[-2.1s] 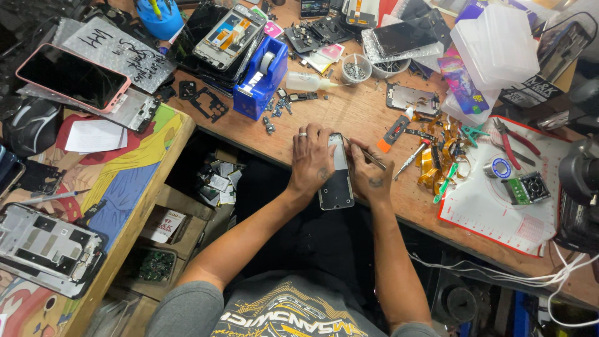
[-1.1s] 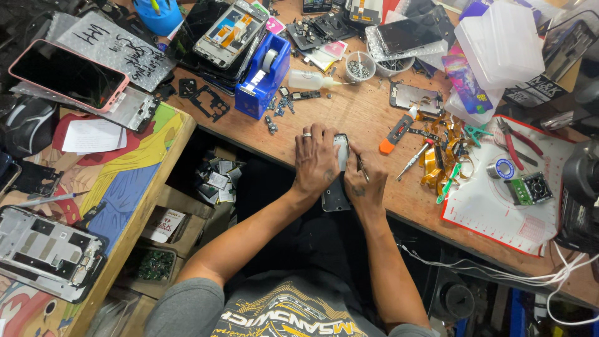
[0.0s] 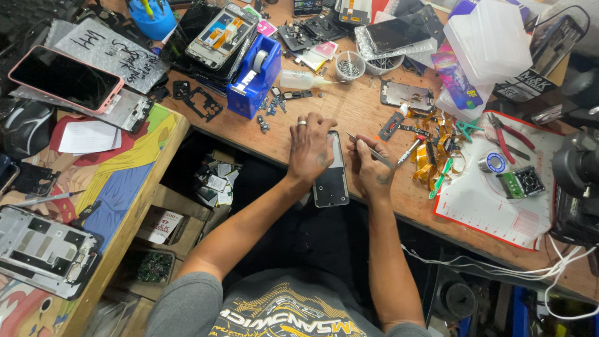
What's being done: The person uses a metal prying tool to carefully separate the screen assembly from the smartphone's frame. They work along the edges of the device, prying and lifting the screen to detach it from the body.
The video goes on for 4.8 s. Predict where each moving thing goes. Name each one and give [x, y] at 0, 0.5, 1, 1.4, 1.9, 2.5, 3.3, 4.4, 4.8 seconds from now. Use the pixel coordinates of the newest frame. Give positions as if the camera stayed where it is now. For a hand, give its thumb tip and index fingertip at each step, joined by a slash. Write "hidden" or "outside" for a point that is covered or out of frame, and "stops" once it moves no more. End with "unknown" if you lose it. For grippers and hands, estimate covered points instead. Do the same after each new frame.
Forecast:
black and silver phone frame: [330, 169] [331, 167] [334, 166] [334, 165] [332, 165] [313, 154] stops
thin metal prying tool: [372, 151] [367, 151] [365, 151] [361, 154] [362, 156] [371, 164] [363, 174] [376, 166] [369, 171]
left hand: [332, 139]/[332, 124] [337, 126]/[338, 127] [341, 123]/[339, 125] [336, 111]/[333, 113] [324, 146]/[311, 133] [339, 163]/[328, 121] [343, 158]/[327, 124] stops
right hand: [360, 142]/[357, 136] [358, 143]/[355, 138] [356, 144]/[354, 138] [352, 145]/[352, 137] [354, 144]/[355, 136] [362, 155]/[362, 148] [356, 161]/[357, 157] [370, 159]/[367, 153] [361, 161]/[361, 156]

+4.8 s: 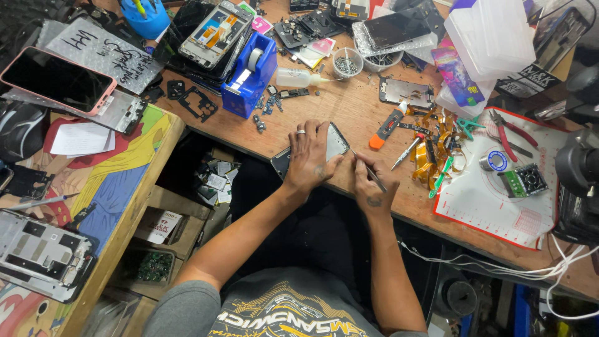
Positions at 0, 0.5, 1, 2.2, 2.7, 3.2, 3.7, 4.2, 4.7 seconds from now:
thin metal prying tool: [369, 170] [367, 170] [375, 159] [354, 182] [361, 187] [360, 186] [357, 182] [359, 181] [360, 178]
left hand: [340, 157]/[327, 120] [341, 158]/[326, 121] [341, 159]/[325, 122] [335, 166]/[337, 127] stops
right hand: [360, 161]/[360, 155] [359, 158]/[357, 152] [363, 151]/[360, 146] [350, 176]/[353, 167] [355, 174]/[356, 163] [356, 175]/[354, 165] [351, 170]/[352, 161] stops

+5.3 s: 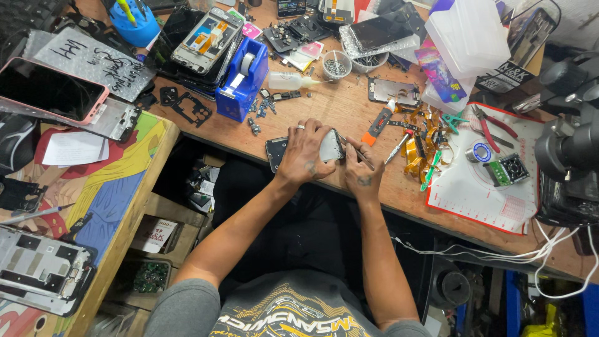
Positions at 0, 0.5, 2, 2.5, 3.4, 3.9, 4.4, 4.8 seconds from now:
thin metal prying tool: [358, 154] [364, 151] [369, 175] [366, 181] [354, 166] [359, 183] [352, 175] [352, 165]
left hand: [331, 165]/[330, 127] [330, 166]/[331, 128] [339, 166]/[338, 158] [340, 160]/[335, 128] stops
right hand: [349, 145]/[348, 138] [355, 144]/[353, 137] [362, 164]/[360, 158] [357, 168]/[357, 161] [347, 153]/[347, 144] [352, 172]/[352, 164] [346, 165]/[348, 156] [345, 155]/[346, 144]

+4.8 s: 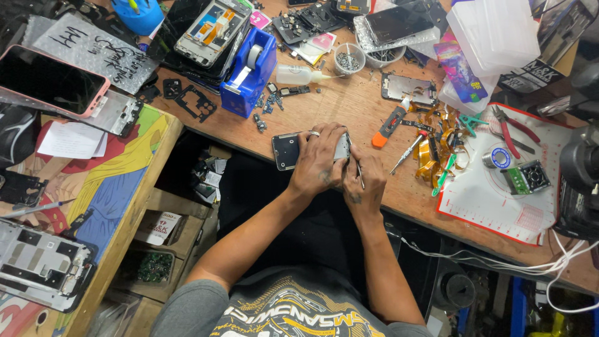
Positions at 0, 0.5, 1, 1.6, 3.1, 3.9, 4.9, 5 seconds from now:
thin metal prying tool: [358, 168] [362, 182] [362, 168] [371, 186] [362, 176] [387, 165] [374, 170] [367, 170]
left hand: [344, 163]/[343, 127] [343, 163]/[342, 126] [344, 163]/[341, 126] [343, 162]/[339, 126] [346, 157]/[328, 119] [350, 147]/[355, 130] [351, 125]/[351, 126] [350, 127]/[350, 127]
right hand: [351, 158]/[352, 146] [355, 169]/[357, 160] [354, 156]/[355, 146] [364, 174]/[363, 166] [355, 164]/[357, 158] [380, 158]/[377, 150] [367, 160]/[365, 154] [361, 159]/[361, 154]

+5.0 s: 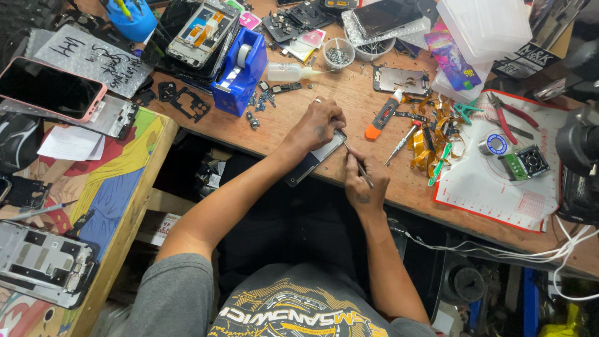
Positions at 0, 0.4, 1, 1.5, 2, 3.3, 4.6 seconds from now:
black and silver phone frame: [310, 155] [309, 157] [308, 157] [306, 156] [305, 155] [301, 147] [300, 144]
thin metal prying tool: [359, 166] [356, 164] [360, 157] [370, 156] [372, 157] [390, 187] [374, 167]
left hand: [341, 125]/[342, 124] [338, 125]/[340, 128] [337, 127]/[340, 128] [343, 136]/[343, 132] [337, 133]/[342, 131] [350, 183]/[346, 181] [327, 148]/[313, 116]
right hand: [353, 156]/[352, 150] [349, 152]/[350, 148] [349, 150]/[350, 142] [361, 149]/[359, 142] [363, 150]/[361, 143] [392, 188]/[382, 180] [366, 158]/[363, 151]

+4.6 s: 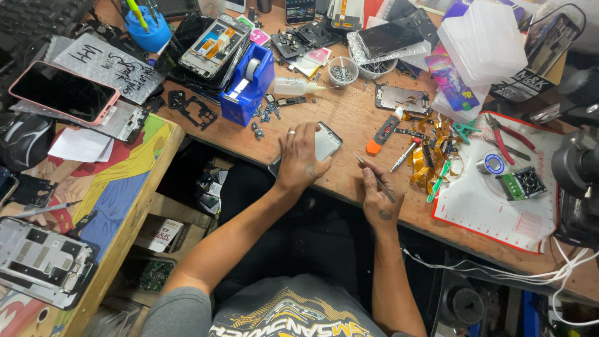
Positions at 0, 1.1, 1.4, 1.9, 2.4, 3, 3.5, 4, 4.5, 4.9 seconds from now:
black and silver phone frame: [305, 153] [392, 149] [413, 153] [437, 154] [432, 158] [394, 153] [338, 147] [314, 153] stops
thin metal prying tool: [376, 179] [423, 203] [451, 204] [474, 209] [471, 208] [430, 201] [371, 184] [383, 186] [371, 187] [368, 188]
left hand: [331, 158]/[318, 127] [327, 127]/[318, 116] [349, 155]/[327, 120] [363, 189]/[362, 176] [387, 238]/[391, 211] [366, 238]/[375, 217] [352, 143]/[323, 115] [326, 173]/[334, 135] [348, 178]/[346, 139] [350, 176]/[345, 140]
right hand: [368, 170]/[366, 162] [409, 181]/[415, 178] [433, 188]/[440, 187] [453, 195]/[462, 193] [449, 197]/[458, 196] [413, 186]/[420, 184] [347, 182]/[354, 174] [395, 189]/[379, 163] [367, 177]/[368, 171] [366, 181]/[364, 178]

